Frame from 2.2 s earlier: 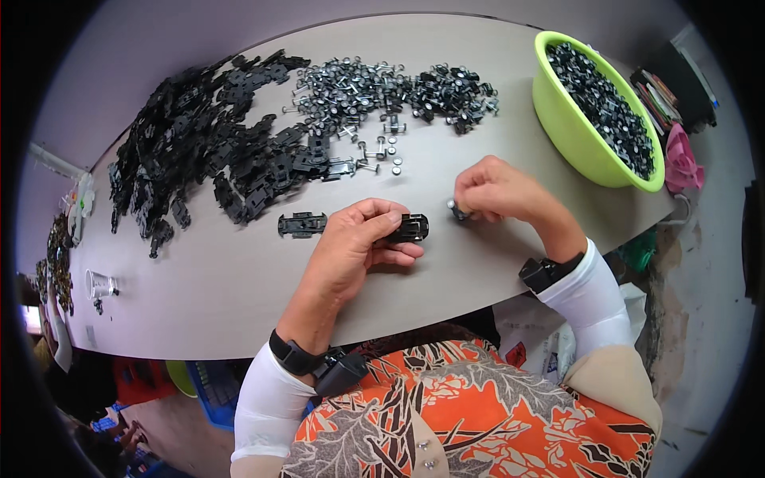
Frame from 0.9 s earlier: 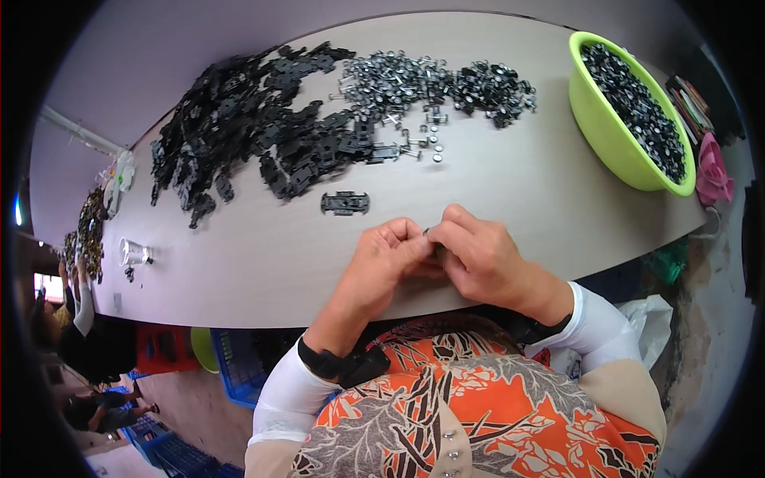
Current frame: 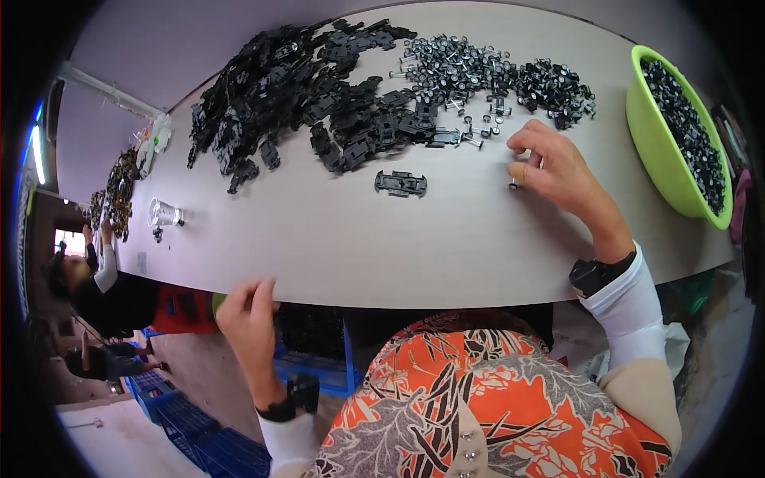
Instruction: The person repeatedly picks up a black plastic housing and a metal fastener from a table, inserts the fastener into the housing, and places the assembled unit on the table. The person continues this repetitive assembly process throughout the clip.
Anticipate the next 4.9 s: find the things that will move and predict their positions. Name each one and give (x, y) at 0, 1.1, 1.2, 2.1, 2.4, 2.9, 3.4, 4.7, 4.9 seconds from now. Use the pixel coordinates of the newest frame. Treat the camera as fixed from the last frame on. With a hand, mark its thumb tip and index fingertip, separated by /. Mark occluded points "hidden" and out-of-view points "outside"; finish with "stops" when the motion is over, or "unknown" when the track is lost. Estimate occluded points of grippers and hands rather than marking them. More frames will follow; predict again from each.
black plastic housing: (400, 183) (496, 189) (494, 192) (494, 198) (496, 198) (496, 196) (495, 204) (405, 276) (321, 324)
metal axle fastener: (516, 173) (515, 183) (515, 190) (510, 197) (507, 196) hidden hidden hidden hidden
metal axle with black block: hidden hidden hidden (550, 137) (546, 147) (537, 167) (505, 205) (423, 279) hidden
left hand: (266, 281)/(269, 283) (503, 175)/(500, 176) (495, 171)/(496, 178) (497, 179)/(501, 188) (496, 179)/(500, 185) (490, 162)/(502, 188) (488, 184)/(509, 196) (406, 273)/(388, 274) (316, 322)/(302, 327)
right hand: (516, 169)/(516, 154) (520, 201)/(514, 162) (518, 207)/(511, 169) (564, 135)/(560, 131) (555, 173)/(551, 173) (551, 180)/(544, 173) (521, 215)/(514, 206) (501, 158)/(487, 145) (501, 127)/(495, 118)

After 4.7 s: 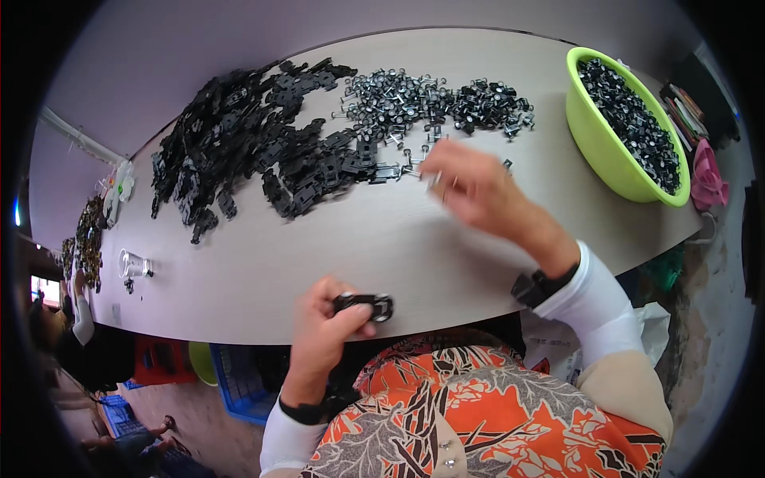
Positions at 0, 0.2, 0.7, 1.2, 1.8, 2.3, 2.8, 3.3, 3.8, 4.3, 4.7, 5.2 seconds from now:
black plastic housing: (363, 307) (293, 360) hidden hidden hidden hidden hidden hidden hidden hidden hidden hidden
black plastic housing: hidden hidden hidden (359, 146) (404, 222) (414, 228) (420, 227) (439, 228) (447, 241) (446, 231) stops
metal axle with black block: (507, 165) (507, 165) (507, 165) (507, 165) (507, 165) (507, 165) (507, 165) (507, 165) (507, 165) (503, 173) (499, 220) (466, 228)
metal axle fastener: hidden hidden hidden hidden (485, 204) (476, 212) (477, 222) (472, 220) hidden hidden hidden hidden
left hand: (364, 305)/(348, 308) (288, 358)/(276, 364) (309, 222)/(304, 232) (370, 161)/(353, 163) (420, 233)/(407, 212) (417, 225)/(416, 215) (419, 220)/(422, 218) (439, 219)/(440, 220) (444, 218)/(453, 229) (439, 209)/(446, 218) (439, 211)/(448, 217) (429, 209)/(456, 218)
right hand: (442, 186)/(426, 176) (442, 154)/(435, 147) (471, 207)/(468, 196) (477, 203)/(473, 185) (500, 213)/(489, 191) (485, 219)/(477, 207) (490, 231)/(477, 219) (478, 233)/(464, 194) (461, 256)/(449, 219) (516, 172)/(508, 172) (506, 211)/(510, 219) (482, 234)/(475, 227)

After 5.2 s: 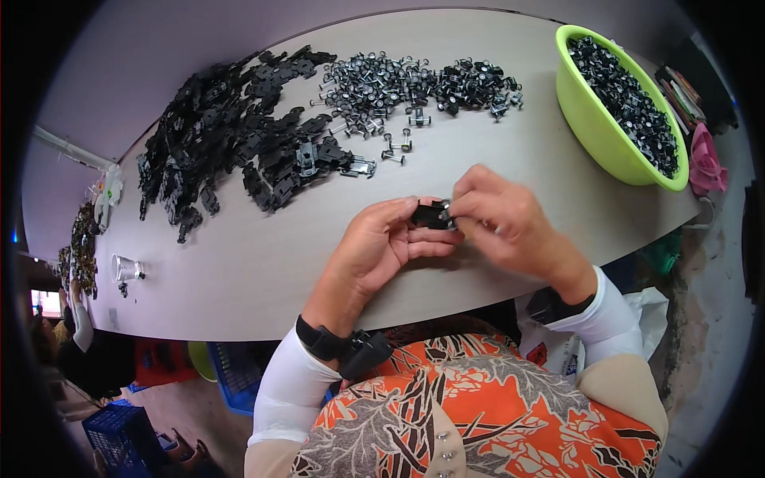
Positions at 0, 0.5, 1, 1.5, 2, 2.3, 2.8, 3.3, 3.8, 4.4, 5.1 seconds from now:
black plastic housing: (432, 216) (420, 240) (410, 248) (291, 333) hidden hidden hidden hidden hidden hidden hidden
black plastic housing: (360, 167) (360, 167) (360, 167) (360, 167) (360, 167) (368, 178) (384, 199) (399, 201) (419, 210) (415, 220) (407, 200)
metal axle with black block: (448, 215) (427, 236) (362, 287) (308, 329) hidden hidden hidden hidden hidden hidden hidden
metal axle fastener: hidden hidden hidden hidden hidden hidden hidden (467, 189) (426, 209) hidden hidden
left hand: (410, 196)/(440, 204) (407, 226)/(413, 239) (401, 238)/(405, 254) (293, 331)/(276, 335) (236, 318)/(237, 320) (360, 174)/(362, 162) (378, 181)/(368, 181) (400, 196)/(398, 187) (412, 200)/(417, 200) (411, 197)/(418, 205) (404, 183)/(404, 188)
right hand: (467, 220)/(459, 213) (445, 243)/(437, 240) (428, 254)/(423, 254) (397, 175)/(372, 170) (424, 168)/(416, 170) (462, 167)/(450, 162) (472, 196)/(460, 170) (470, 197)/(463, 181) (434, 224)/(425, 190) (426, 227)/(415, 202) (440, 149)/(429, 138)

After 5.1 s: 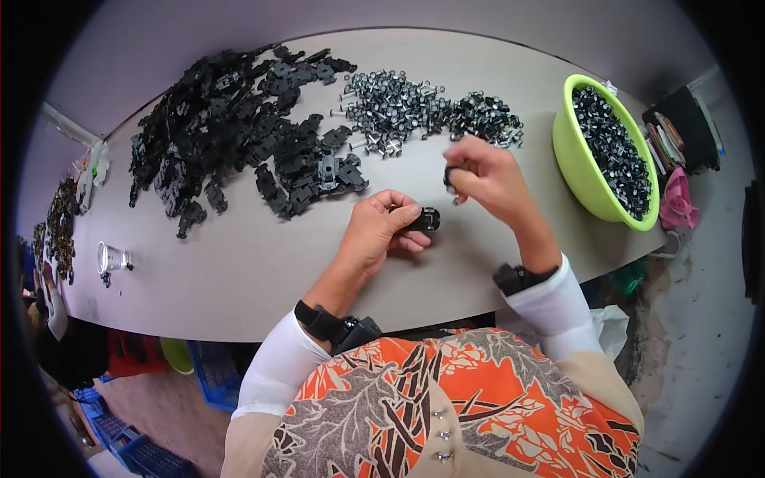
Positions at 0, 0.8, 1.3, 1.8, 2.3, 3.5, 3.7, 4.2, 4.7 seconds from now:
black plastic housing: (418, 220) (421, 242) (421, 244) (419, 255) (380, 272) hidden hidden hidden hidden
black plastic housing: hidden hidden hidden hidden hidden hidden (348, 183) (344, 196) (357, 200)
metal axle with black block: (452, 179) (430, 240) (429, 244) (424, 256) (397, 275) hidden hidden hidden hidden
left hand: (416, 204)/(414, 208) (409, 223)/(413, 237) (411, 227)/(410, 241) (415, 245)/(411, 256) (380, 275)/(361, 268) (337, 197)/(337, 179) (324, 192)/(324, 179) (346, 199)/(337, 184) (348, 207)/(347, 193)
right hand: (451, 178)/(444, 167) (446, 242)/(443, 240) (443, 251)/(443, 252) (437, 266)/(440, 270) (434, 246)/(420, 228) (462, 178)/(455, 169) (469, 178)/(462, 168) (479, 220)/(477, 205) (484, 216)/(483, 200)

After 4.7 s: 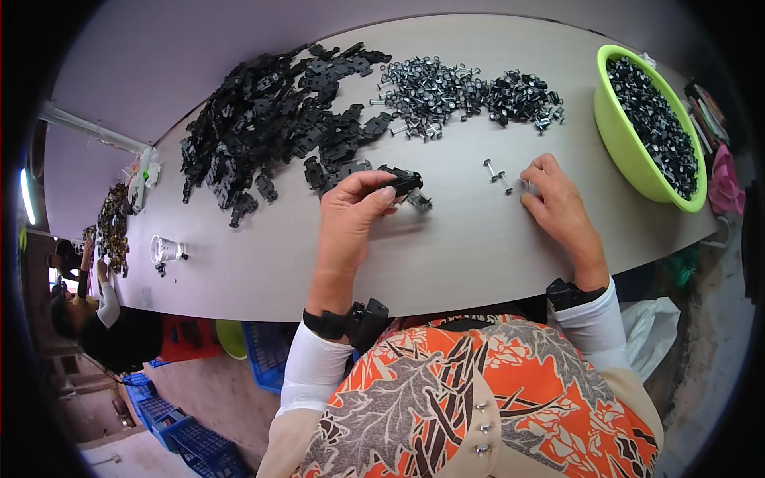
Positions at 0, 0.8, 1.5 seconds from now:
black plastic housing: (398, 183) (504, 246) (484, 219)
metal axle fastener: (528, 188) (529, 196) (505, 233)
left hand: (391, 191)/(389, 177) (478, 247)/(475, 205) (483, 216)/(478, 208)
right hand: (529, 197)/(527, 181) (531, 203)/(530, 190) (509, 242)/(511, 217)

